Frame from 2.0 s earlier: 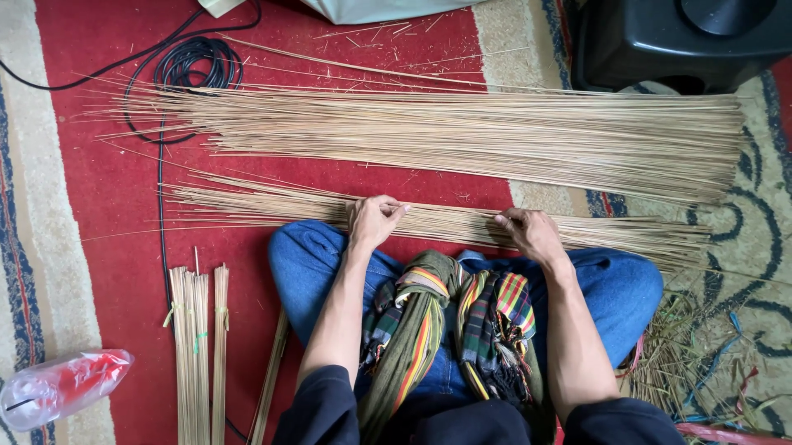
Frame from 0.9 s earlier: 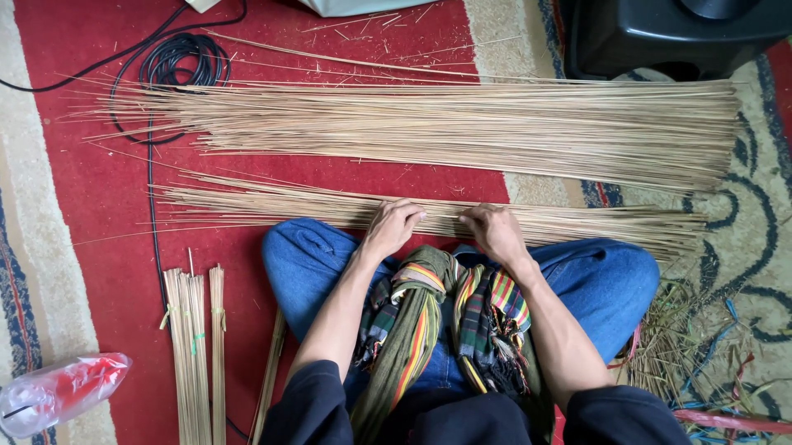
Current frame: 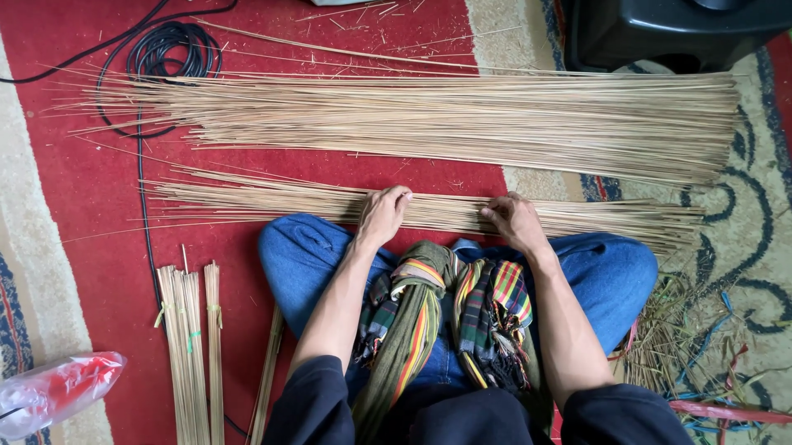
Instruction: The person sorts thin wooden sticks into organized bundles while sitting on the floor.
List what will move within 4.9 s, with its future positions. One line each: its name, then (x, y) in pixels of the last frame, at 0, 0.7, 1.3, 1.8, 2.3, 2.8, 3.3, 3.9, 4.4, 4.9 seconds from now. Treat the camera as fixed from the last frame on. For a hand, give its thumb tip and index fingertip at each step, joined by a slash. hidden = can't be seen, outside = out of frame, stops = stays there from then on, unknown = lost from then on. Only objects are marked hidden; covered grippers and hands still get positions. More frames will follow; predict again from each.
thin wooden stick: hidden hidden hidden hidden hidden (443, 177) (438, 197) (441, 185) (442, 171) (441, 170)
left hand: (408, 196)/(410, 198) (410, 204)/(412, 204) (407, 200)/(406, 199) (420, 157)/(423, 147) (420, 160)/(421, 158) (416, 174)/(416, 168) (373, 195)/(381, 193) (364, 190)/(377, 186) (372, 185)/(365, 185) (371, 184)/(365, 181)
right hand: (480, 212)/(486, 210) (480, 211)/(485, 208) (481, 214)/(486, 205) (514, 165)/(516, 155) (512, 165)/(514, 161) (489, 189)/(493, 189) (485, 208)/(487, 210) (522, 202)/(519, 200) (577, 203)/(570, 202) (568, 200)/(563, 202)

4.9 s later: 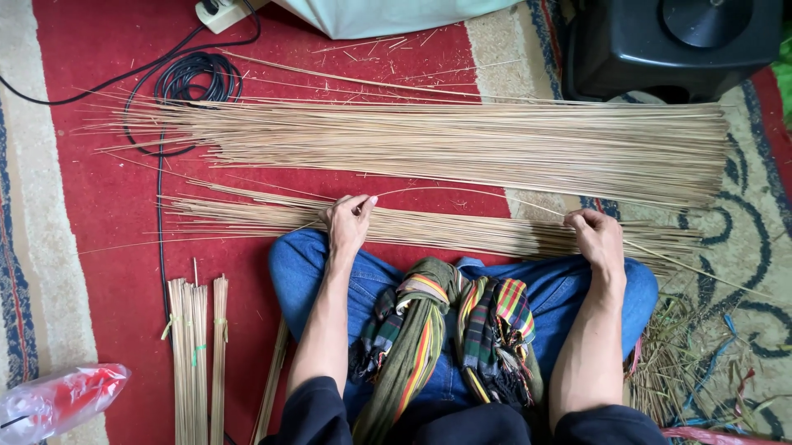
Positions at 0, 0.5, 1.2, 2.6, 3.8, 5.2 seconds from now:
thin wooden stick: (445, 188) (447, 182) (447, 182) (448, 214) stops
left hand: (377, 200)/(371, 198) (368, 193)/(365, 192) (366, 192)/(358, 189) (400, 213)/(400, 212) (418, 220)/(423, 219) (415, 215)/(419, 214)
right hand: (570, 219)/(565, 222) (564, 219)/(559, 221) (564, 220)/(557, 220) (499, 224)/(497, 222) (502, 226)/(500, 224) (514, 225)/(513, 223)

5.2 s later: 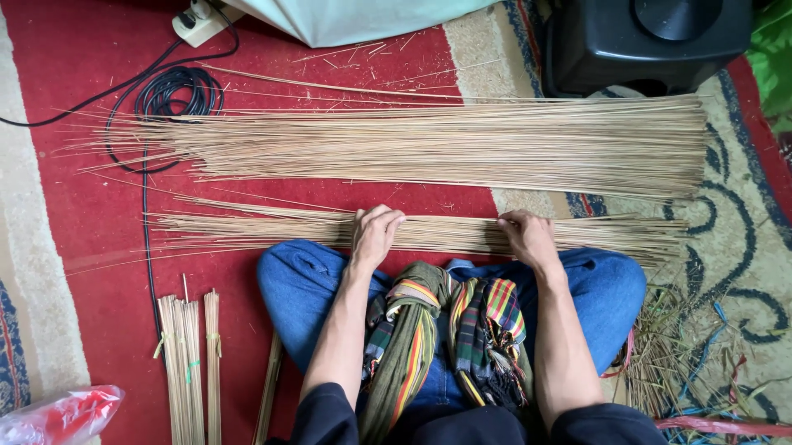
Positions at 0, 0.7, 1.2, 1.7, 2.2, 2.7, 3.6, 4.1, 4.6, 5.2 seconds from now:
left hand: (402, 218)/(406, 216) (417, 223)/(421, 222) (415, 227)/(416, 227) (407, 223)/(409, 219) (397, 218)/(400, 218) (399, 220)/(402, 221) (390, 212)/(386, 216) (420, 229)/(422, 227) (384, 226)/(384, 223) (426, 181)/(426, 173)
right hand: (500, 223)/(499, 221) (470, 226)/(466, 226) (490, 228)/(488, 228) (501, 226)/(504, 223) (500, 227)/(497, 227) (489, 230)/(487, 229) (516, 218)/(513, 224) (458, 234)/(458, 232) (466, 229)/(467, 224) (504, 174)/(505, 166)

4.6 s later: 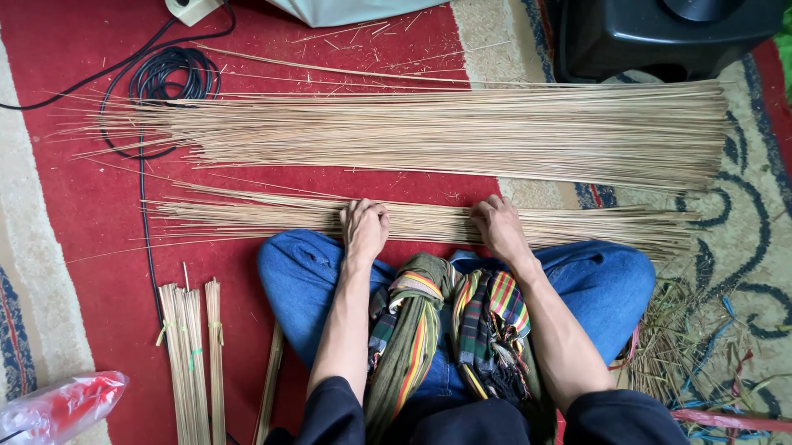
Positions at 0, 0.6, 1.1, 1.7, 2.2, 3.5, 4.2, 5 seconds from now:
thin wooden stick: hidden hidden hidden (446, 199) (430, 213) (430, 219) (429, 219) (432, 212)
left hand: (386, 217)/(386, 214) (430, 171)/(430, 162) (433, 162)/(433, 160) (415, 200)/(417, 195) (384, 214)/(392, 210) (401, 218)/(398, 218) (395, 218)/(396, 217) (398, 218)/(403, 210)
right hand: (471, 221)/(471, 216) (512, 165)/(513, 157) (514, 163)/(513, 163) (489, 206)/(491, 207) (469, 220)/(469, 220) (468, 225)/(467, 221) (464, 229)/(461, 225) (477, 222)/(471, 216)

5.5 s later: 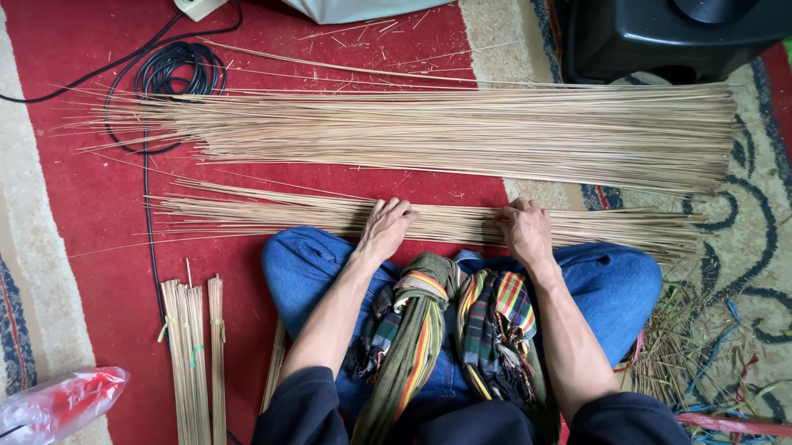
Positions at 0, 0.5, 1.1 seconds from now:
left hand: (406, 222)/(415, 221) (417, 204)/(417, 192) (417, 163)/(422, 155)
right hand: (497, 225)/(498, 221) (505, 202)/(503, 193) (513, 159)/(512, 154)

